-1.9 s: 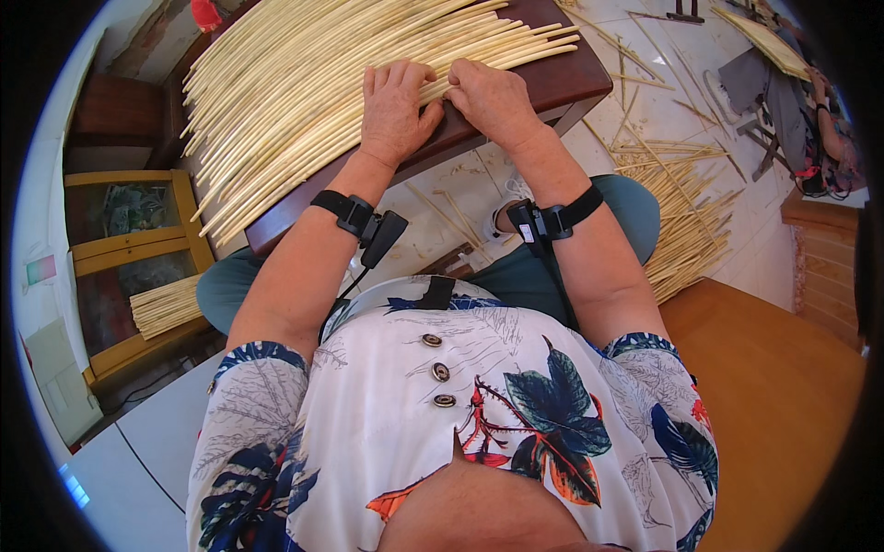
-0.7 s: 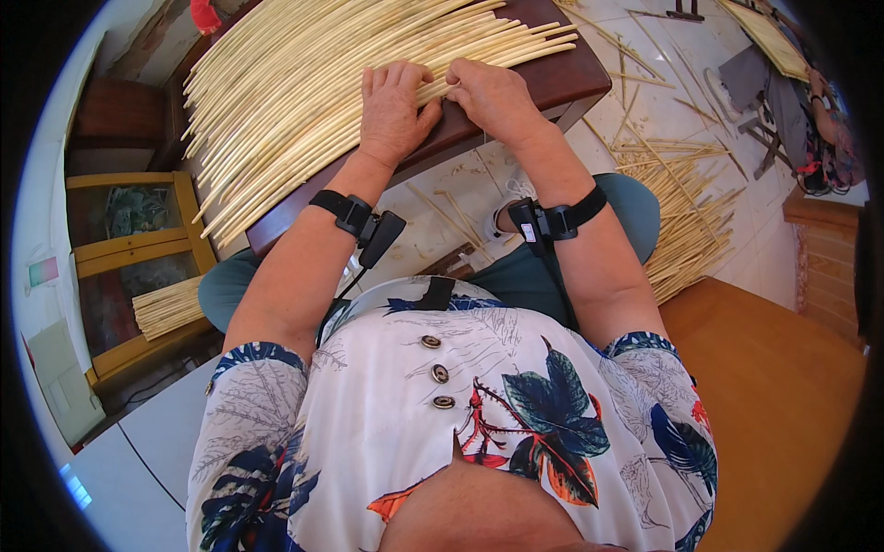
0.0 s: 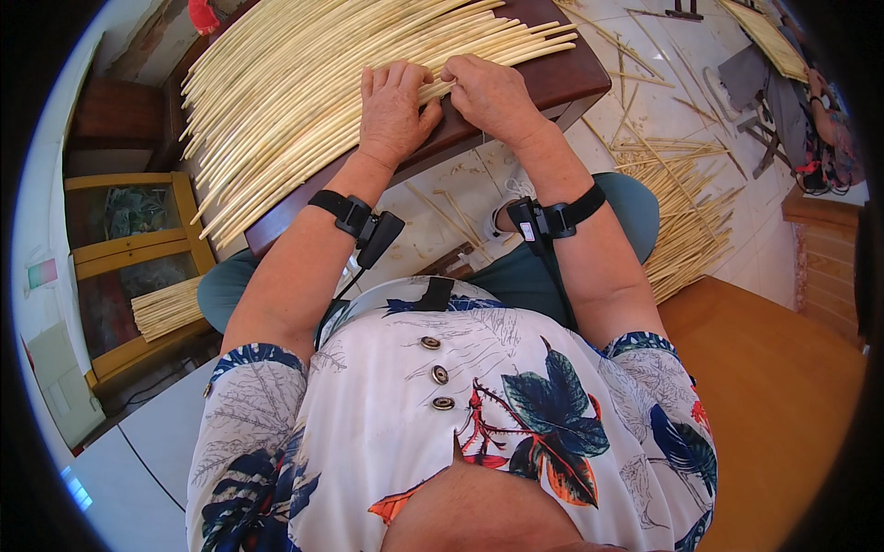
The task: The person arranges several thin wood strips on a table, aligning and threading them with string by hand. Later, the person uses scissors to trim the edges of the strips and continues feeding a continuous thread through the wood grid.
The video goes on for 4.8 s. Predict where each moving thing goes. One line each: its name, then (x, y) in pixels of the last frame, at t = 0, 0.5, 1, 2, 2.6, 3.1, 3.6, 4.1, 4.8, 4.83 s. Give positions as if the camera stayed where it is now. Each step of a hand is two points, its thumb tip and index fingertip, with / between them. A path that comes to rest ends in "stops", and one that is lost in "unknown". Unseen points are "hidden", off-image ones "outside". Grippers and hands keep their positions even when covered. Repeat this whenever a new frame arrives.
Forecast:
right hand: (458, 81)/(451, 74) (461, 79)/(453, 74) (459, 77)/(456, 68) (448, 85)/(451, 77) (470, 87)/(471, 83) (460, 93)/(466, 90) (457, 89)/(464, 93) (456, 76)/(451, 93) (447, 68)/(458, 86) (448, 68)/(458, 86)

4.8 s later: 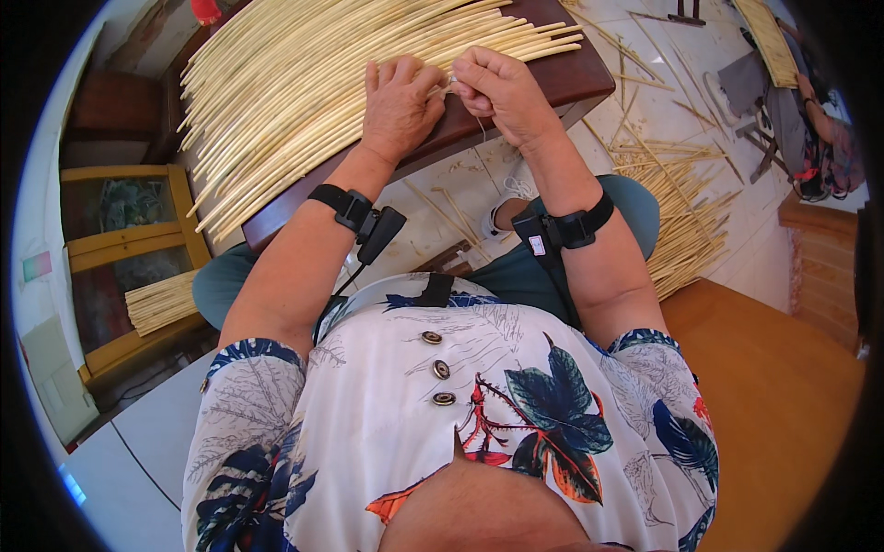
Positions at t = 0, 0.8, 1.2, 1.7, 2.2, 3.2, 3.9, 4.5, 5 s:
thin white string: (482, 131) (482, 130) (482, 165) (434, 132) (435, 98) (434, 103) (439, 98) (435, 95) (476, 139)
left hand: (439, 96)/(443, 81) (439, 93)/(444, 87) (444, 94)/(432, 93) (434, 106)/(426, 104) (427, 90)/(428, 80) (430, 94)/(431, 85) (433, 95)/(428, 90) stops
right hand: (455, 63)/(464, 82) (455, 63)/(465, 82) (430, 116)/(444, 116) (445, 137)/(452, 133) (439, 80)/(443, 73) (444, 87)/(452, 68) (444, 97)/(446, 86) (444, 94)/(444, 87) (451, 87)/(456, 83)

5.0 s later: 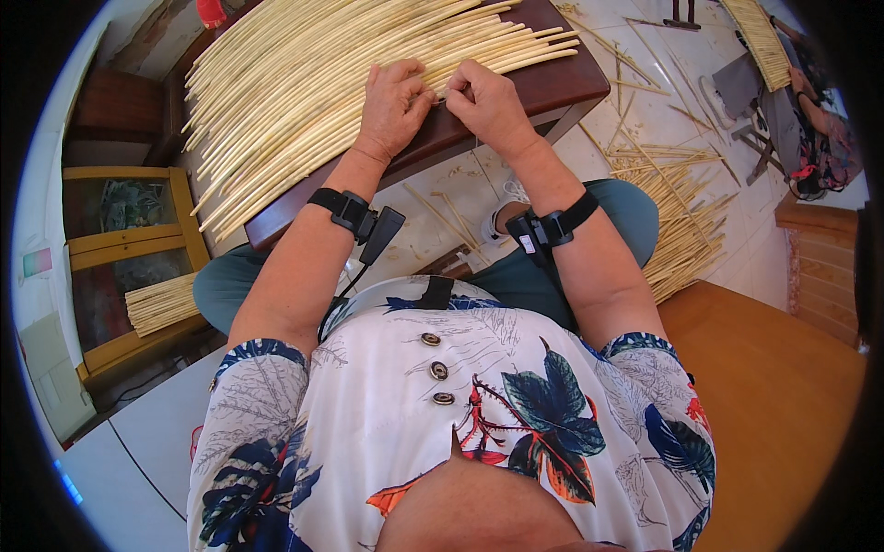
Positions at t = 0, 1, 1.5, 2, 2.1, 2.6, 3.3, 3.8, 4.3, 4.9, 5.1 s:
thin white string: (475, 142) (530, 81) (480, 123) (522, 107) (516, 105) (479, 138) stops
left hand: (432, 94)/(427, 96) (433, 98)/(426, 96) (431, 96)/(424, 95) (436, 97)/(429, 95) (437, 97)/(429, 96) (436, 100)/(427, 96) (435, 99)/(430, 84) (436, 99)/(432, 82) (435, 99)/(441, 90) stops
right hand: (450, 91)/(456, 87) (692, 70)/(683, 67) (473, 99)/(483, 76) (560, 77)/(562, 59) (534, 73)/(535, 53) (458, 99)/(463, 95) (458, 100)/(466, 96) (466, 90)/(474, 90) stops

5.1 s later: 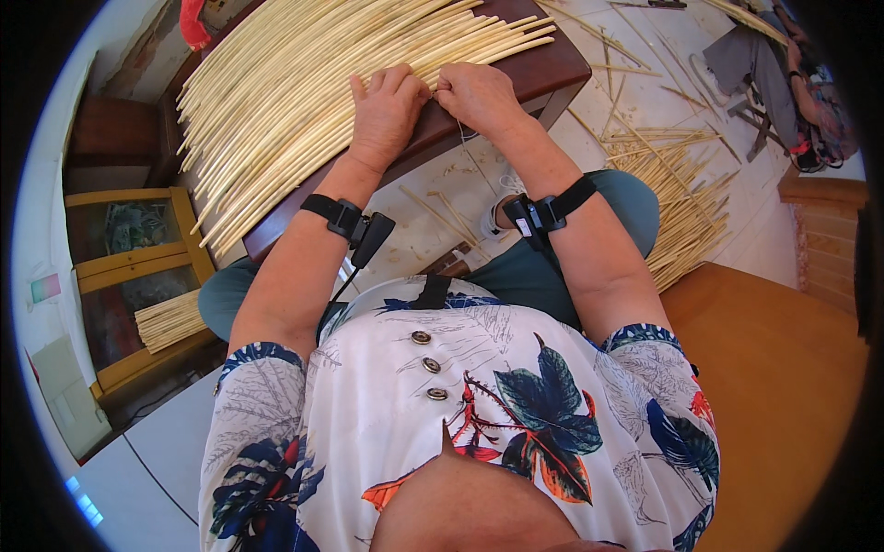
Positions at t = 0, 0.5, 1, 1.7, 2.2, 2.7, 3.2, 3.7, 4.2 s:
right hand: (443, 90)/(449, 91) (445, 90)/(448, 90) (442, 89)/(446, 89) (439, 89)/(444, 89) (441, 89)/(444, 89) (442, 88)/(442, 88) (440, 88)/(443, 88) (446, 82)/(452, 82) (460, 84)/(463, 77)

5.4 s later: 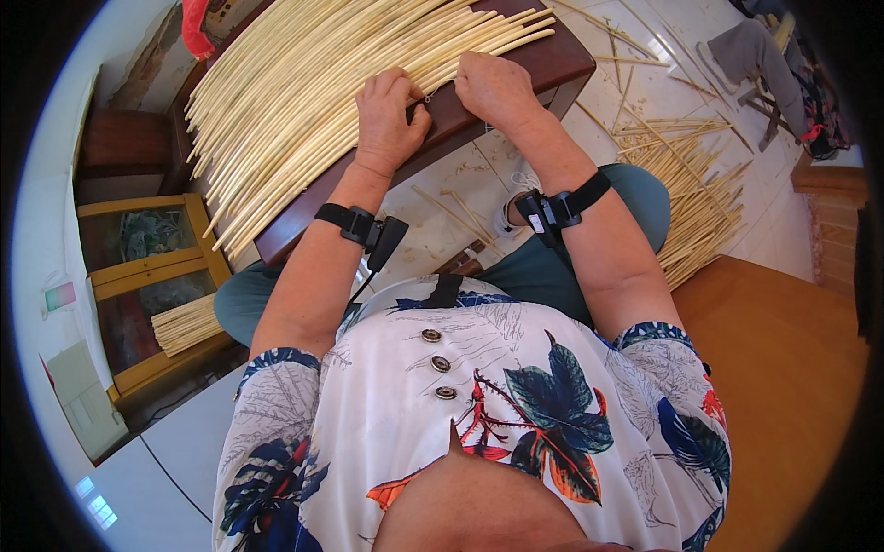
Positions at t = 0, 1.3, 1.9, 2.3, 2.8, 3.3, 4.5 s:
thin white string: (485, 131) (467, 129) (467, 125) (470, 121) (447, 109) (488, 169) (443, 113)
right hand: (467, 74)/(469, 74) (438, 70)/(441, 80) (447, 65)/(453, 74) (444, 66)/(448, 75) (452, 117)/(460, 120) (405, 99)/(416, 99) (447, 97)/(459, 117)

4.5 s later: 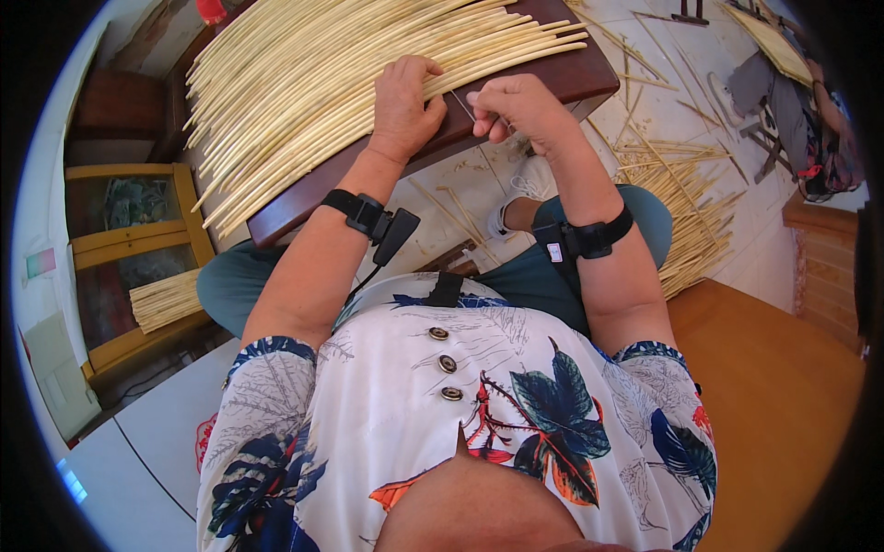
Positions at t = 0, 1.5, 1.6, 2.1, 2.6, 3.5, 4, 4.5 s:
thin white string: (466, 110) (476, 106) (476, 107) (536, 105) (515, 111) stops
left hand: (438, 95)/(439, 71) (432, 96)/(435, 85) (432, 95)/(434, 85) (435, 92)/(433, 77) (411, 87)/(408, 55) (391, 162)/(357, 108) (436, 255)/(395, 192) (478, 348)/(449, 284)
right hand: (471, 95)/(479, 116) (486, 94)/(493, 103) (486, 93)/(493, 102) (524, 50)/(518, 56) (586, 32)/(593, 17) (483, 222)/(478, 212) (488, 256)/(478, 256) (482, 307)/(474, 308)

